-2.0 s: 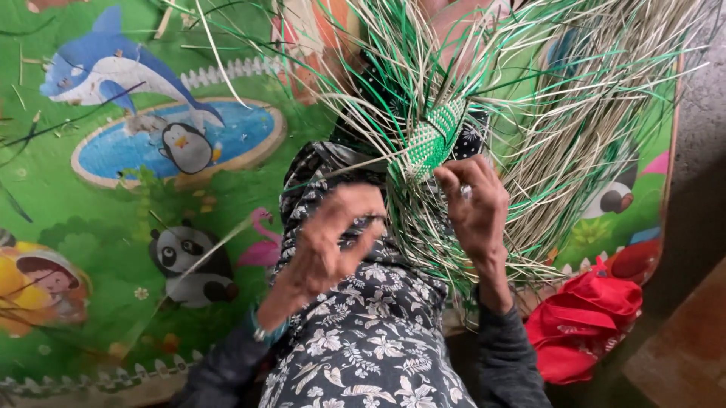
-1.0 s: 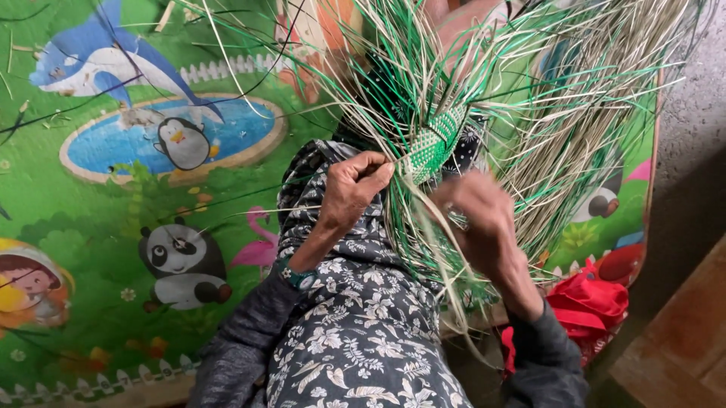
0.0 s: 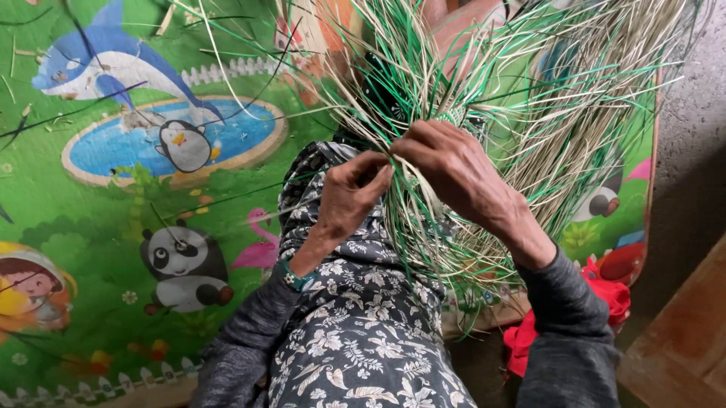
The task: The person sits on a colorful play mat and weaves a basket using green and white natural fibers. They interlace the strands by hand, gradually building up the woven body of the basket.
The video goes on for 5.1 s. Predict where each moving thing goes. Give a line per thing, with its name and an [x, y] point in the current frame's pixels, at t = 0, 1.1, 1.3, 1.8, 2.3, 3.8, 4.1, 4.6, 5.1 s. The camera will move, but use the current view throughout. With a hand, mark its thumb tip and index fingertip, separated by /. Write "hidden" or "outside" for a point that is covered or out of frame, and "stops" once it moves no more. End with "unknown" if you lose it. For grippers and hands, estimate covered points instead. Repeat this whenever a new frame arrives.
left hand: [390, 169]/[396, 167] [394, 168]/[400, 159] [400, 163]/[406, 161] [400, 173]/[400, 173] [395, 161]/[399, 169] [402, 164]/[404, 162] [396, 174]/[403, 165] [400, 163]/[404, 165] [407, 176]/[401, 170]
right hand: [404, 156]/[393, 156] [405, 181]/[391, 176] [411, 185]/[391, 180] [412, 156]/[403, 144] [416, 180]/[406, 179] [425, 176]/[408, 174] [413, 158]/[405, 159] [427, 178]/[409, 177] [404, 147]/[393, 138]

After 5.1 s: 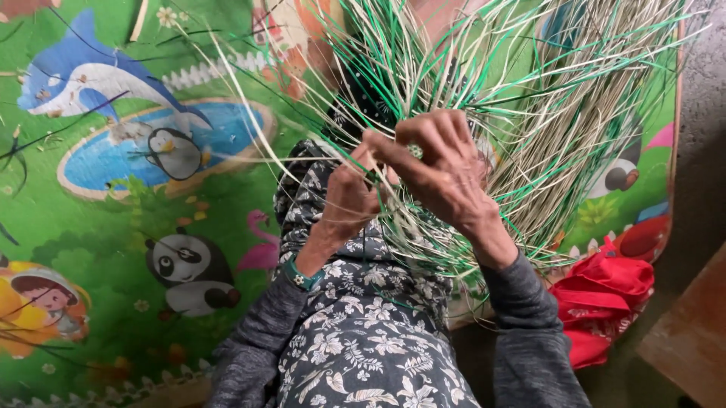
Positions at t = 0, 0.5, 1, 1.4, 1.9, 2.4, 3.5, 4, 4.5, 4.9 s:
left hand: [398, 172]/[391, 166] [392, 166]/[392, 161] [397, 159]/[393, 162] [393, 163]/[388, 141] [287, 24]/[295, 18] [293, 69]/[304, 79] [393, 158]/[380, 152] [393, 156]/[385, 156] [377, 184]/[371, 179] [377, 153]/[380, 166]
right hand: [386, 146]/[372, 138] [389, 157]/[393, 154] [390, 208]/[406, 169] [375, 204]/[378, 197] [423, 211]/[426, 197] [524, 211]/[593, 199] [393, 163]/[392, 150] [346, 200]/[351, 206] [442, 164]/[445, 170] [427, 174]/[439, 179]

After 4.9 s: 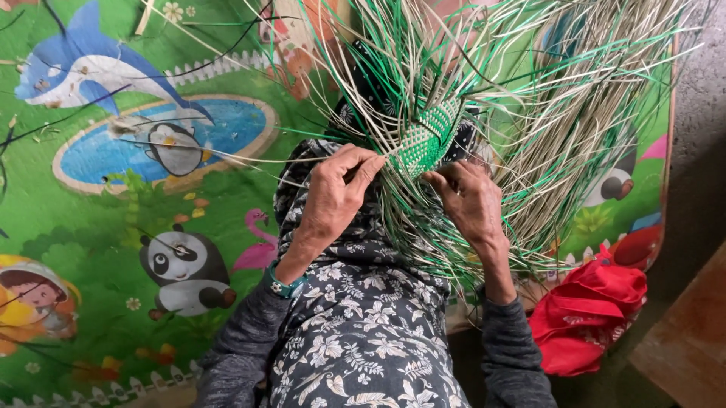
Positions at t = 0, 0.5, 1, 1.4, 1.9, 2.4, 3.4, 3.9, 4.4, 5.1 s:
left hand: [379, 154]/[382, 166] [392, 162]/[392, 168] [397, 162]/[399, 164] [398, 159]/[398, 163] [390, 168]/[399, 166] [389, 171]/[397, 167] [379, 175]/[387, 162] [387, 167]/[388, 167] [395, 177]/[396, 168] [399, 161]/[400, 162]
right hand: [426, 177]/[438, 182] [425, 195]/[427, 179] [414, 154]/[401, 148] [407, 153]/[393, 150] [400, 160]/[398, 157] [408, 159]/[389, 159] [389, 167]/[381, 161] [404, 169]/[391, 175] [403, 157]/[400, 160] [419, 167]/[404, 168]

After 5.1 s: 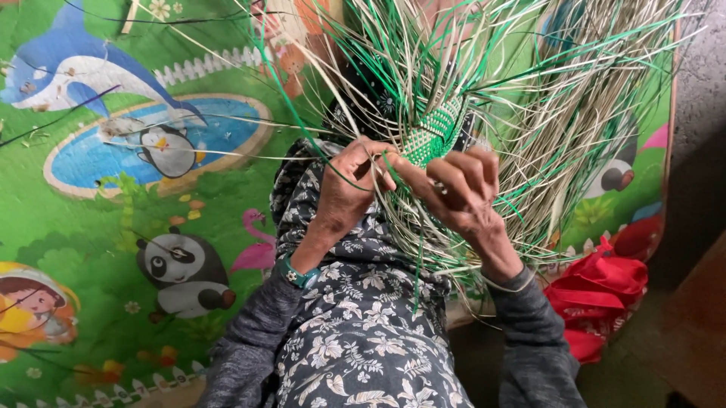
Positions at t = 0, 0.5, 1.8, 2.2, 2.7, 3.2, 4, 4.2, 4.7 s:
left hand: [396, 156]/[396, 157] [395, 163]/[401, 153] [406, 153]/[406, 161] [408, 162]/[403, 154] [398, 120]/[396, 110] outside [408, 166]/[391, 155] [403, 159]/[407, 152] [398, 154]/[391, 160]
right hand: [416, 162]/[401, 163] [410, 150]/[401, 149] [409, 185]/[408, 176] [386, 195]/[415, 153] [389, 205]/[400, 206] [456, 223]/[454, 219] [455, 185]/[459, 158] [410, 173]/[401, 140] [409, 164]/[396, 139]

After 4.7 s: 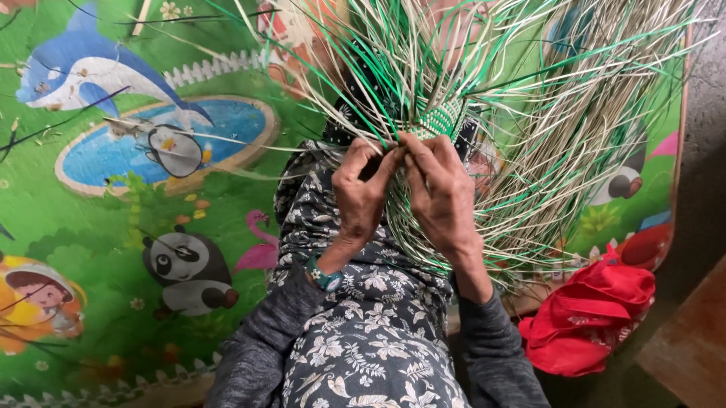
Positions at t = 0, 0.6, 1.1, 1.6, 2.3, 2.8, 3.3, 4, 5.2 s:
left hand: [402, 151]/[395, 157] [402, 147]/[404, 152] [375, 164]/[364, 145] [388, 143]/[389, 146] [400, 159]/[407, 156] [400, 159]/[409, 154] [391, 170]/[402, 159] [389, 167]/[399, 157] [394, 160]/[396, 157]
right hand: [412, 161]/[400, 135] [406, 139]/[408, 146] [279, 250]/[267, 229] [444, 168]/[447, 170] [420, 170]/[399, 151] [426, 175]/[404, 148] [397, 157]/[397, 151] [401, 159]/[405, 160] [402, 157]/[393, 129]

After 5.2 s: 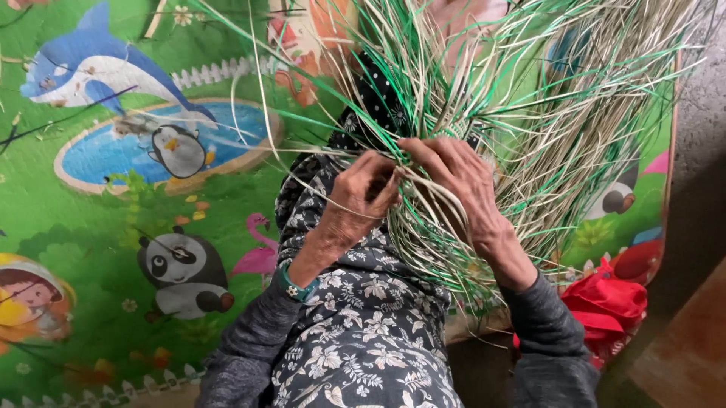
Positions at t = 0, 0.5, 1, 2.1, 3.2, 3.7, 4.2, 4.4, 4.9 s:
partly woven green and white basket with loose fiber ends: [438, 142] [438, 147] [440, 144] [438, 147] [442, 146] [445, 150] [420, 136] [419, 114] [501, 153]
left hand: [400, 173]/[402, 170] [402, 168]/[402, 173] [408, 180]/[407, 163] [396, 165]/[403, 163] [406, 165]/[406, 168] [422, 161]/[410, 135] outside outside [402, 189]/[410, 175]
right hand: [409, 170]/[401, 143] [420, 181]/[406, 181] [417, 160]/[408, 160] [417, 177]/[410, 174] [416, 184]/[416, 181] [387, 208]/[392, 199] [485, 245]/[489, 245] [504, 262]/[554, 267] [435, 244]/[529, 194]

